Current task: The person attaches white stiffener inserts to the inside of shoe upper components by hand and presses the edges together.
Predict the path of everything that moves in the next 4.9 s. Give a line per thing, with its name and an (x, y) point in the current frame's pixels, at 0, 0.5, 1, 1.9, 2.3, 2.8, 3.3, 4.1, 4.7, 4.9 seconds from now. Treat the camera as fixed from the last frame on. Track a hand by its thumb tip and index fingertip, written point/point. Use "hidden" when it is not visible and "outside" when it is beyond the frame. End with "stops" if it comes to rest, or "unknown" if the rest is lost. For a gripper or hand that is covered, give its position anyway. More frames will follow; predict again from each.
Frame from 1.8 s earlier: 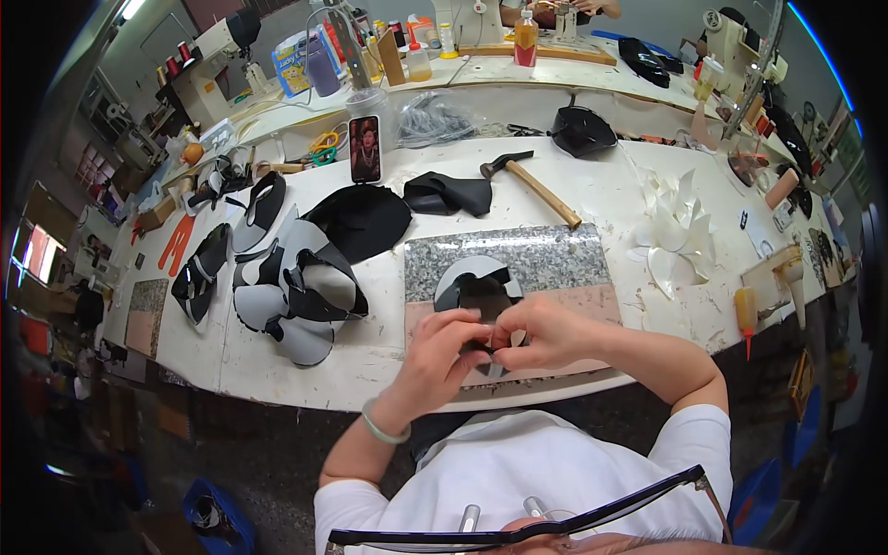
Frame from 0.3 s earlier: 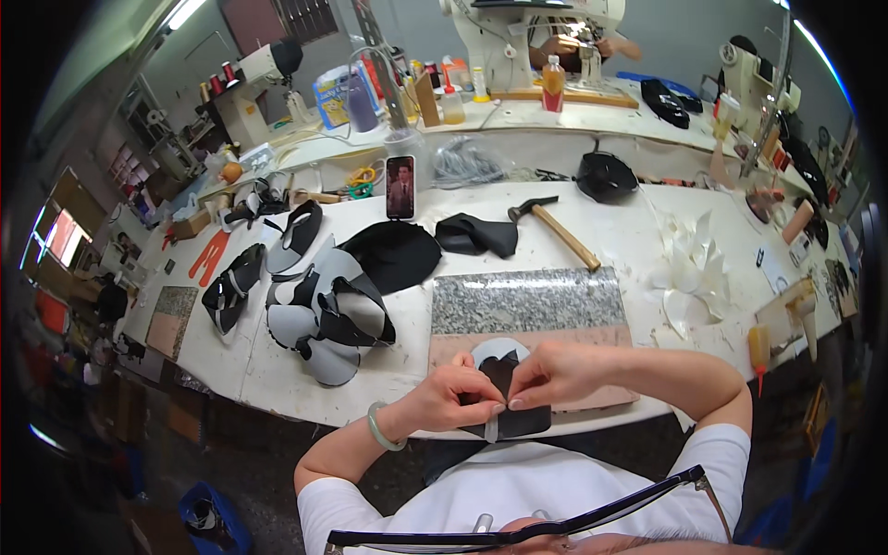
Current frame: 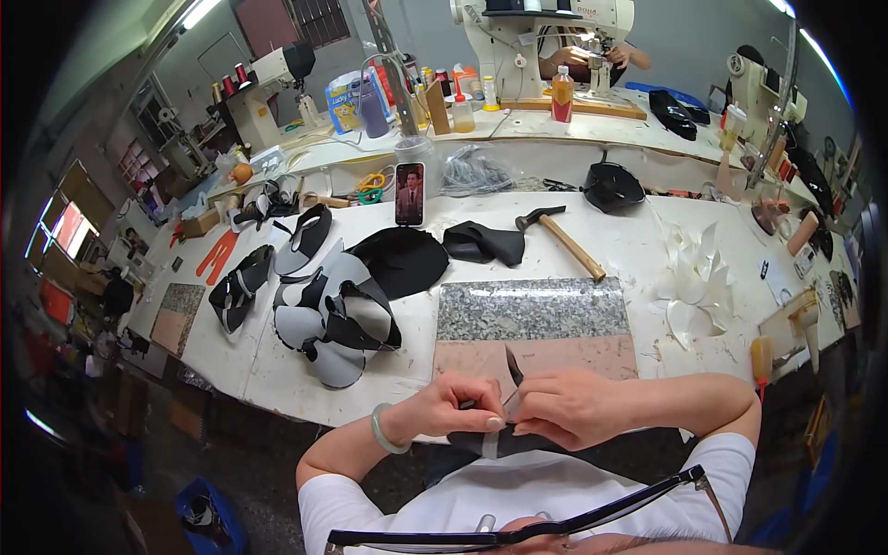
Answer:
black and grey shoe upper: (502, 416) (530, 410) (539, 413) (538, 302) (522, 326) (516, 328) (516, 328) (515, 326) (527, 314) (525, 319)
long white heel stiffener: hidden hidden hidden hidden (676, 379) (666, 384) (756, 407) (608, 385) (580, 363) (570, 366)
left hand: (495, 425)/(495, 427) (515, 435)/(514, 435) (531, 457)/(529, 449) (558, 374)/(565, 368) (521, 376)/(535, 370) (647, 418)/(663, 398) (663, 401)/(660, 388) (543, 373)/(553, 349) (551, 348)/(546, 324) (569, 352)/(560, 331)
right hand: (524, 432)/(527, 424) (542, 443)/(546, 434) (551, 461)/(562, 450) (719, 316)/(707, 293) (664, 383)/(676, 369) (662, 348)/(668, 355) (787, 408)/(780, 411) (634, 390)/(640, 352) (605, 376)/(606, 351) (588, 380)/(588, 361)

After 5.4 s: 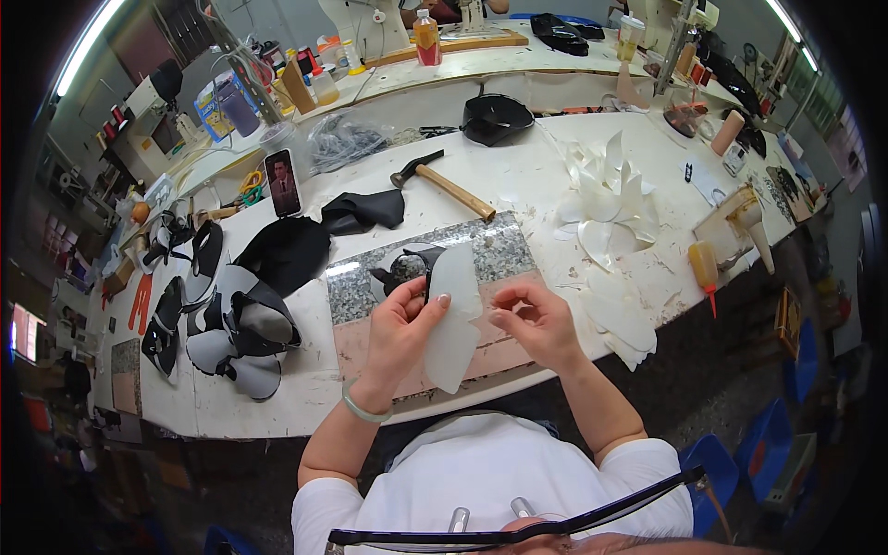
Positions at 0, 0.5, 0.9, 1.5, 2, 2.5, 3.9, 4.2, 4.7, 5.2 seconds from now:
black and grey shoe upper: (408, 273) (407, 265) (417, 274) (409, 224) (412, 259) (414, 263) (396, 301) (375, 305) (368, 300) (369, 288)
long white heel stiffener: (452, 318) (446, 316) (463, 321) (582, 237) (472, 293) (468, 294) (440, 363) (423, 337) (410, 297) (410, 279)
left hand: (443, 300)/(434, 280) (435, 296)/(428, 278) (442, 306)/(444, 277) (409, 278)/(407, 240) (431, 298)/(436, 269) (432, 305)/(439, 276) (427, 366)/(428, 352) (408, 342)/(410, 334) (373, 301)/(397, 311) (394, 290)/(403, 287)
right hand: (497, 314)/(498, 302) (498, 349)/(493, 340) (496, 319)/(478, 312) (585, 242)/(590, 215) (484, 300)/(485, 299) (479, 299)/(480, 297) (434, 342)/(438, 305) (421, 342)/(420, 280) (416, 305)/(427, 304) (417, 293)/(441, 294)

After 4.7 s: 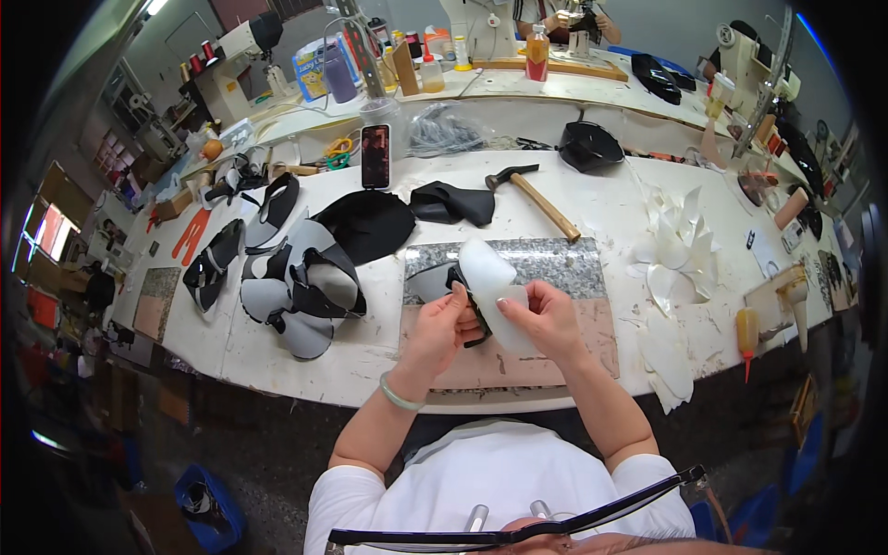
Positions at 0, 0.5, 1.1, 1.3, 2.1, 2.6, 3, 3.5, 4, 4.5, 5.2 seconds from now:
black and grey shoe upper: (447, 289) (451, 278) (431, 286) (437, 291) (423, 297) (403, 289) (443, 288) (447, 288) (463, 233) (495, 261) (522, 272)
long white heel stiffener: (497, 296) (502, 279) (475, 295) (458, 301) (440, 307) (450, 312) (467, 329) (469, 334) hidden hidden hidden
left hand: (461, 290)/(480, 305) (484, 284)/(492, 284) (464, 308)/(479, 293) (457, 308)/(464, 298) (448, 314)/(445, 300) (446, 311)/(452, 310) (463, 324)/(465, 311) (453, 321)/(456, 317) (460, 312)/(462, 268) (466, 293)/(469, 255) (479, 306)/(466, 257)
right hand: (503, 304)/(511, 306) (505, 293)/(526, 300) (487, 316)/(502, 316) (477, 324)/(493, 318) (468, 338)/(479, 335) (465, 314)/(478, 318) (471, 320)/(473, 309) (467, 314)/(470, 303) (486, 302)/(469, 286) (514, 290)/(505, 253) (568, 254)/(563, 218)

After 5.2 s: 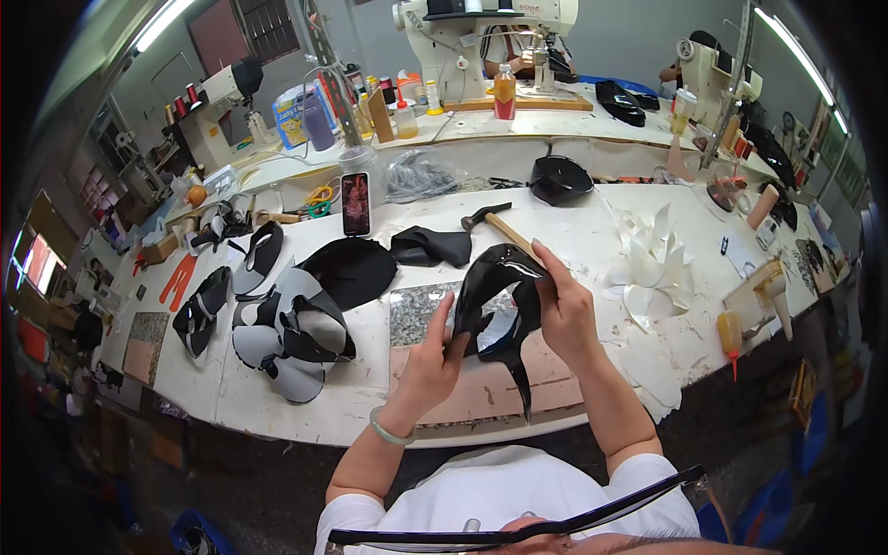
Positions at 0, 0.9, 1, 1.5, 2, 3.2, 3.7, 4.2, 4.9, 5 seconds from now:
black and grey shoe upper: (499, 305) (485, 353) (469, 345) stops
white half-round toe stiffener: hidden (642, 306) (641, 305) (624, 269) (640, 263) (486, 390) stops
left hand: (461, 341)/(445, 296) (491, 340)/(488, 312) (555, 336)/(561, 314) (614, 255)/(610, 251) (616, 252)/(615, 258) (471, 393)/(459, 387) (471, 393)/(454, 383) (469, 396)/(456, 387) (457, 404)/(458, 396) (453, 403)/(454, 394)
right hand: (541, 284)/(534, 251) (644, 313)/(652, 302) (641, 317)/(650, 305) (626, 273)/(637, 265) (670, 270)/(667, 273) (515, 372)/(518, 367) (513, 374)/(519, 368) (515, 369)/(521, 360) (500, 418)/(494, 406) (508, 409)/(503, 399)

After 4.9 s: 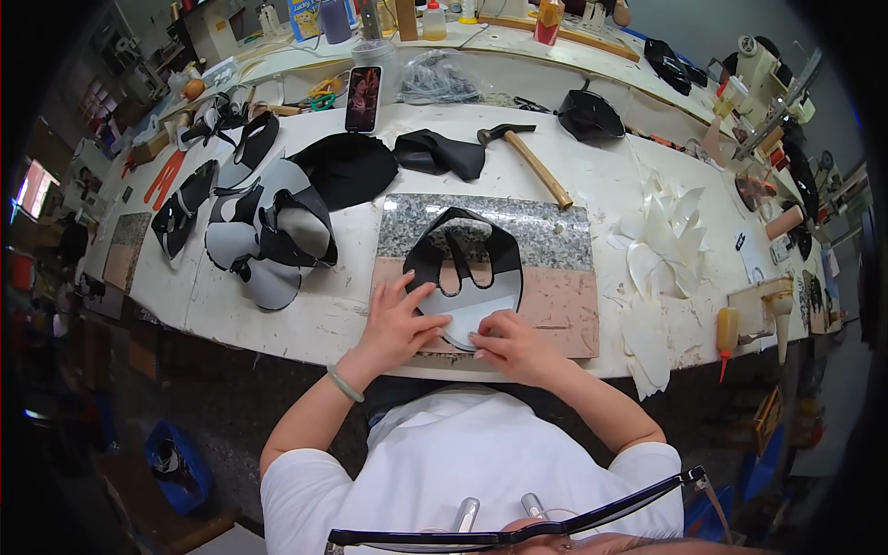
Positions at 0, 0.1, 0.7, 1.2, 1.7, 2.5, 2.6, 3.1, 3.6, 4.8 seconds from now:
black and grey shoe upper: (463, 275) (463, 275) (464, 280) (434, 272) (441, 282) (437, 304) (421, 313) (403, 249) (450, 221) (481, 233)
white half-round toe stiffener: (475, 322) (472, 321) (481, 321) (487, 275) (489, 287) (500, 310) (467, 333) (440, 235) hidden hidden
black fabric shoe lining: (440, 154) (440, 154) (440, 154) (430, 142) (533, 233) (575, 170) (595, 155) (559, 195) (454, 255) (488, 253)
left hand: (439, 332)/(442, 323) (435, 330)/(437, 321) (443, 229)/(451, 204) (365, 276)/(363, 262) (369, 294)/(386, 286) (351, 289)/(372, 287) (348, 289)/(374, 283) (370, 250)/(394, 230) (418, 249)/(438, 246) (455, 248)/(464, 244)
right hand: (484, 356)/(480, 341) (494, 348)/(491, 335) (564, 215)/(560, 217) (466, 136)/(462, 118) (584, 198)/(594, 198) (633, 152)/(631, 139) (649, 159)/(648, 143) (565, 178)/(564, 169) (461, 284)/(461, 262) (509, 287)/(513, 257)

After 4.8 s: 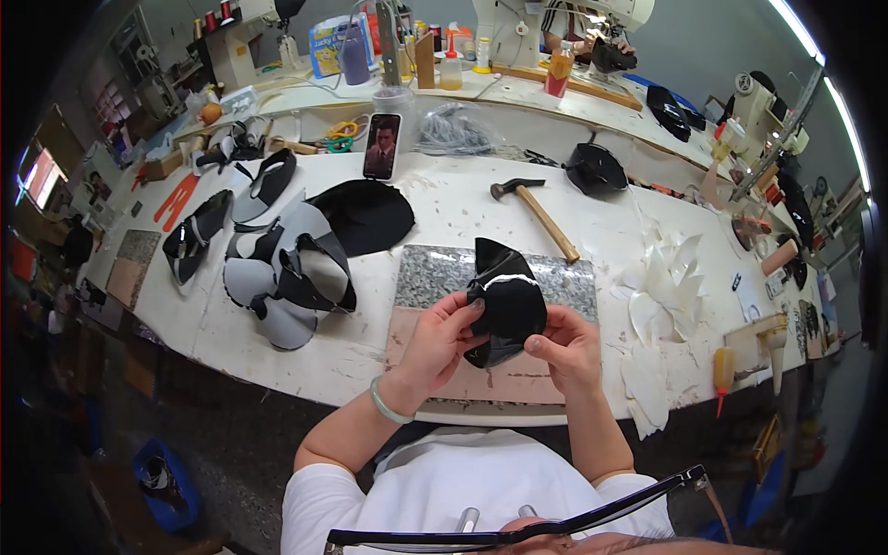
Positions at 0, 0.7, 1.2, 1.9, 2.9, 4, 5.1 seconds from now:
black and grey shoe upper: (502, 294) (520, 303) (521, 304) (505, 320) (499, 339) (522, 363) (522, 379)
black fabric shoe lining: (508, 314) (533, 319) (532, 315) (514, 347) (504, 375) (504, 387) (501, 398)
left hand: (476, 306)/(484, 303) (504, 315)/(516, 321) (505, 319)/(519, 325) (505, 386)/(504, 352) (490, 409)/(493, 405) (490, 424)/(487, 417) (482, 425)/(467, 424)
right hand: (526, 344)/(529, 317) (548, 339)/(552, 316) (545, 337)/(549, 318) (526, 380)/(531, 358) (505, 411)/(508, 392) (553, 354)/(547, 346) (516, 392)/(519, 376)

